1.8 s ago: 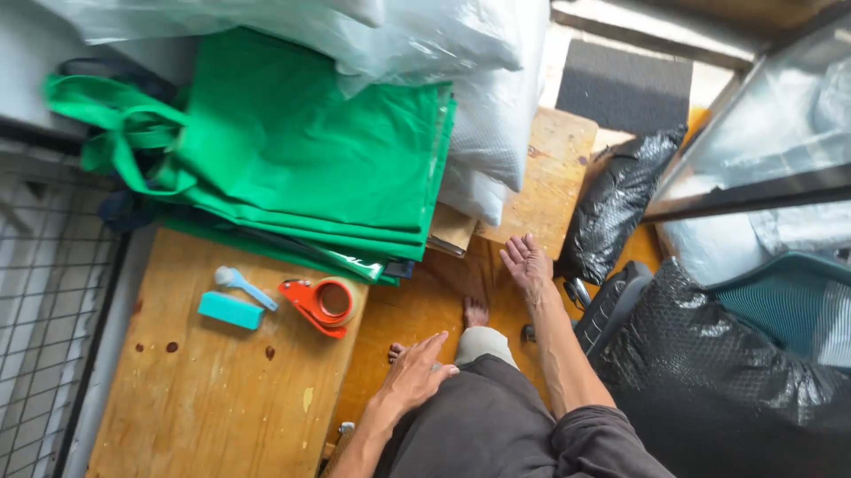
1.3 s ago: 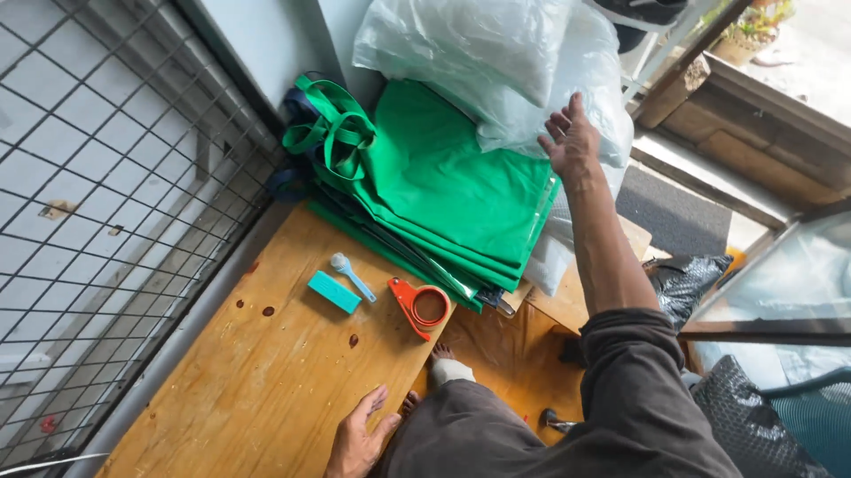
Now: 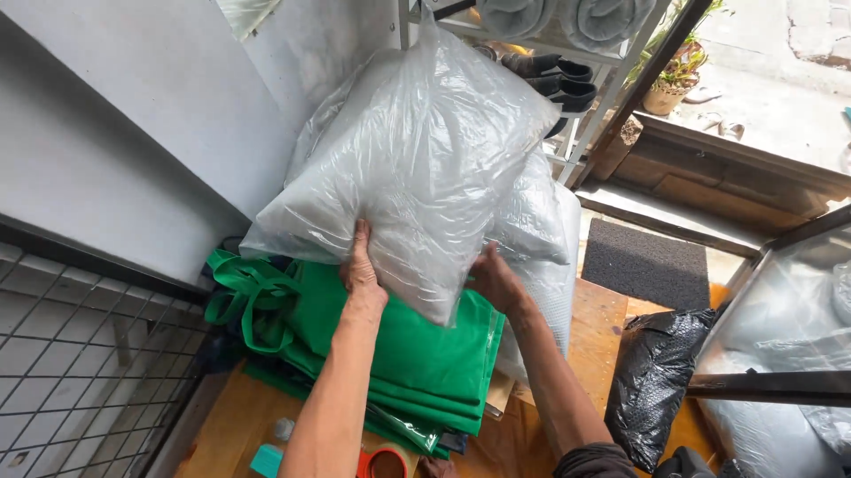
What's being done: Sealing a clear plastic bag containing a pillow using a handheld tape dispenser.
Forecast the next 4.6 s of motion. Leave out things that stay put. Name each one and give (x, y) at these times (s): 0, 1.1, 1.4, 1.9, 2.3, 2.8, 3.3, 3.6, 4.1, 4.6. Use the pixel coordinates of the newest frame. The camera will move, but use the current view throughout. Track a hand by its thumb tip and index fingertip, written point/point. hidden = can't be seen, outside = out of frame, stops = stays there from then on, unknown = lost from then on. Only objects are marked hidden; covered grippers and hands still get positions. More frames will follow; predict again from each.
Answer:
white pillow in clear plastic bag: (410, 166) (347, 416) outside outside outside outside outside outside outside outside
left hand: (369, 210)/(363, 236) outside outside outside outside outside outside outside outside outside
right hand: (493, 238)/(460, 264) outside outside outside outside outside outside outside outside outside

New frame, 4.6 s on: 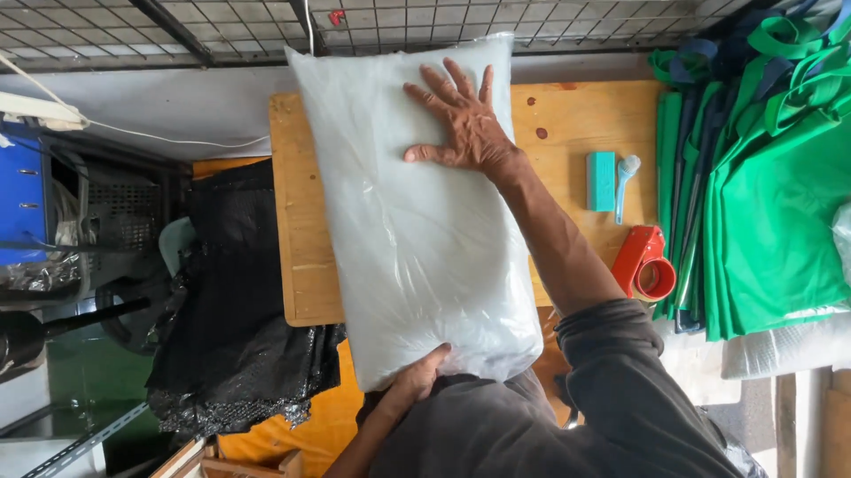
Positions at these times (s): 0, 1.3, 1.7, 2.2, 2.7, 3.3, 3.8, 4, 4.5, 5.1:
white pillow in clear plastic bag: (418, 212) (433, 226) (435, 233) (433, 223) (437, 229) (440, 232) (436, 221) (434, 219) (437, 224) (443, 243)
left hand: (447, 340)/(444, 356) (366, 381)/(349, 381) (367, 411)/(350, 408) (375, 385)/(362, 375) (354, 402)/(320, 377) (358, 415)/(360, 402) (336, 361)/(342, 361) (336, 354)/(341, 359) (434, 410)/(423, 376) (431, 392)/(424, 397)
right hand: (408, 159)/(405, 85) (521, 372)/(524, 373) (524, 382)/(530, 373) (509, 367)/(521, 365) (528, 415)/(559, 355) (544, 410)/(529, 374) (545, 342)/(537, 341) (540, 334)/(533, 337) (541, 347)/(533, 341) (466, 386)/(455, 375)

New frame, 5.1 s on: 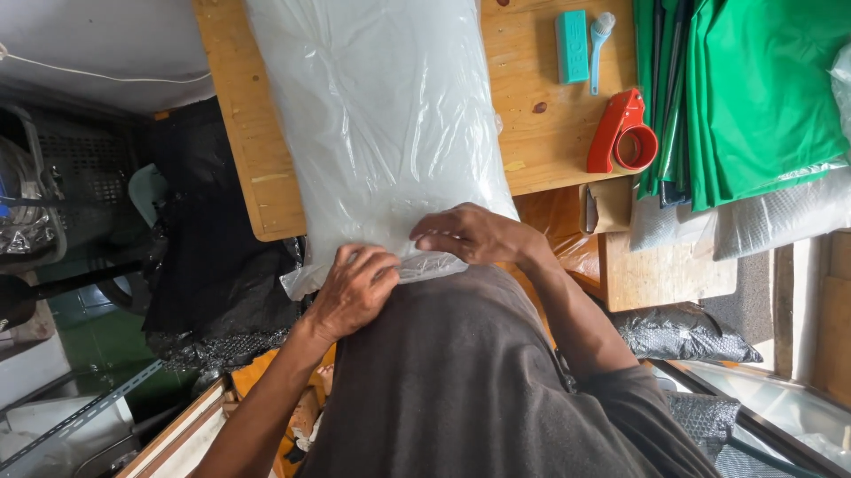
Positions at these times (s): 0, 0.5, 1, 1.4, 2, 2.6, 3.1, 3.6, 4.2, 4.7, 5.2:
white pillow in clear plastic bag: (382, 102) (383, 96) (376, 84) (374, 64) (360, 59) (365, 49) (370, 51) (374, 52) (376, 53) (387, 46) (383, 40)
left hand: (396, 273)/(390, 280) (379, 242)/(381, 243) (375, 220)/(368, 220) (368, 211)/(367, 208) (355, 180)/(356, 181) (417, 182)/(379, 172) (419, 191)/(374, 176) (427, 188)/(374, 174) (434, 175)/(378, 172) (431, 174)/(375, 168) (432, 168)/(368, 108)
right hand: (419, 246)/(411, 243) (412, 264)/(413, 248) (452, 221)/(454, 230) (439, 202)/(451, 203) (430, 172)/(445, 174) (478, 211)/(475, 183) (526, 172)/(514, 193) (514, 153)/(507, 179) (508, 158)/(511, 168) (433, 213)/(430, 170) (609, 113)/(642, 123)

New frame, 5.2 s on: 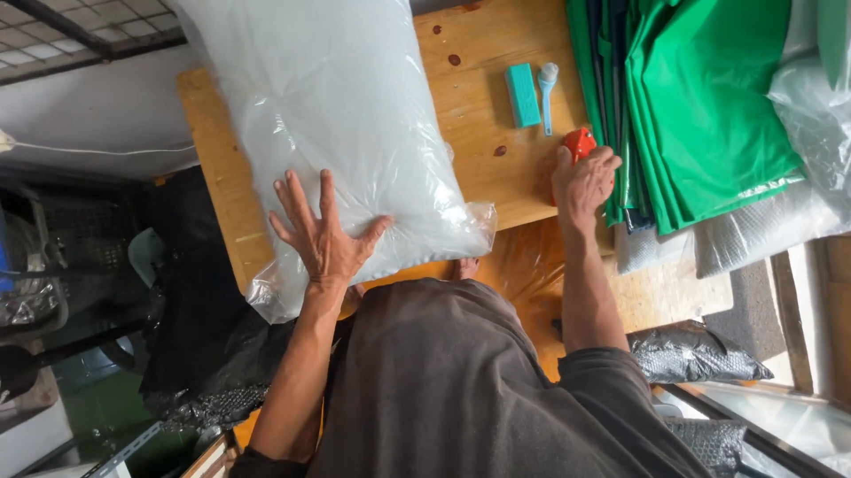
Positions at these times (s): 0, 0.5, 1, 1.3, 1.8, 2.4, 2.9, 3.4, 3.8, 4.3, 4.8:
red handheld tape dispenser: (577, 157) (579, 163) (404, 240) (393, 239) (390, 241) (383, 243) (382, 238) (381, 237) (379, 233) (374, 228) (381, 227)
left hand: (391, 219)/(326, 173) (388, 219)/(324, 168) (374, 210)/(322, 168) (308, 203)/(286, 175) (366, 199)/(342, 170) (364, 200)/(333, 168) (355, 191)/(327, 182) (336, 179)/(308, 179) (326, 181)/(295, 183) (335, 183)/(306, 187) (374, 224)/(369, 225)
right hand: (563, 150)/(594, 157) (577, 159)/(596, 148) (408, 244)/(413, 212) (399, 248)/(405, 215) (395, 252)/(402, 217) (370, 268)/(397, 214) (373, 263)/(392, 209) (383, 266)/(388, 206) (387, 263)/(389, 209) (386, 258)/(388, 206) (380, 255)/(385, 207)

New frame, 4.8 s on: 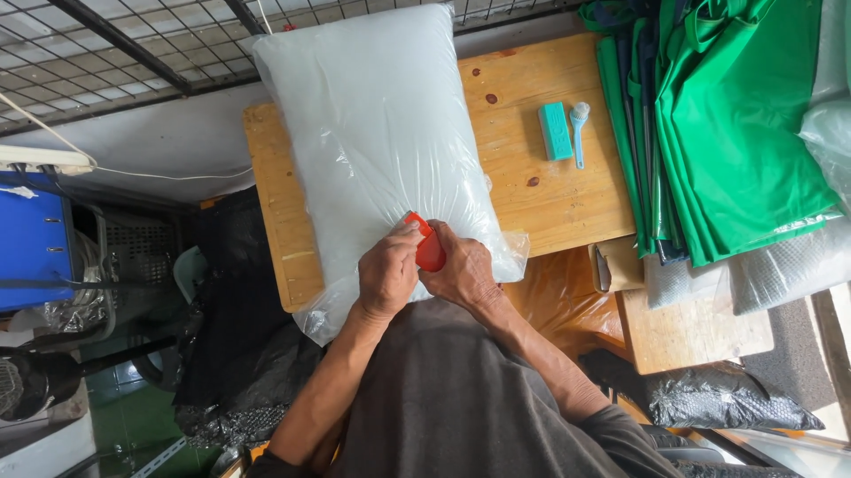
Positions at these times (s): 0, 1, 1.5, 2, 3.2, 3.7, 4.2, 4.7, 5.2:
red handheld tape dispenser: (425, 244) (532, 211) (561, 202) stops
left hand: (422, 240)/(417, 240) (406, 251)/(374, 240) (402, 252)/(367, 238) (402, 252)/(361, 238) (396, 279)/(383, 248) (388, 248)/(378, 228) (406, 259)/(396, 259) (408, 267)/(398, 268) (404, 245)/(395, 247)
right hand: (421, 272)/(428, 226) (503, 223)/(536, 200) (534, 217)/(568, 184) (409, 271)/(412, 261) (404, 249)/(403, 248) (414, 243)/(411, 247) (438, 235)/(434, 230) (442, 262)/(455, 243) (441, 240)/(459, 216)

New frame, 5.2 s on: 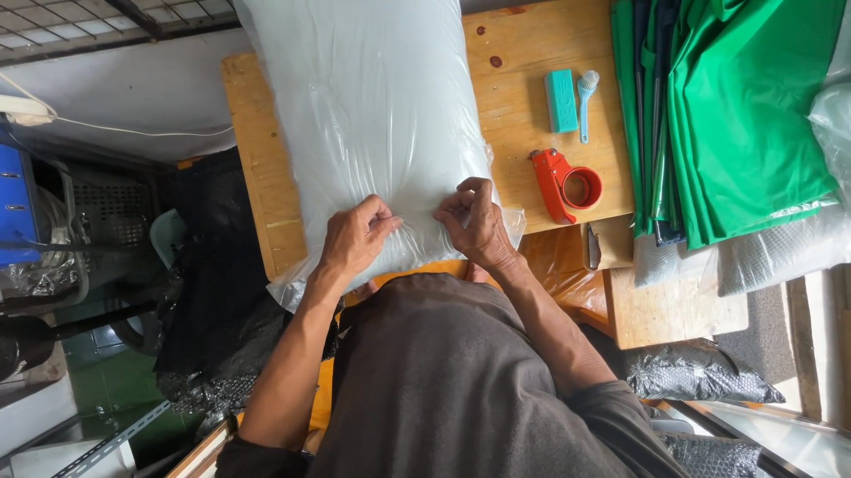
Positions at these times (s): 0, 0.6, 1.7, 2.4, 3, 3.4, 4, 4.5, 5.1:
left hand: (400, 220)/(390, 222) (403, 211)/(391, 215) (399, 212)/(388, 219) (400, 223)/(389, 226) (410, 220)/(388, 205) (405, 213)/(375, 200) (399, 204)/(377, 202) (416, 216)/(379, 203) (411, 210)/(363, 185)
right hand: (439, 216)/(459, 191) (443, 214)/(454, 201) (418, 214)/(425, 212) (421, 221)/(435, 182) (422, 212)/(439, 183) (419, 210)/(451, 176) (420, 187)/(450, 172) (408, 202)/(443, 174) (425, 206)/(442, 177)

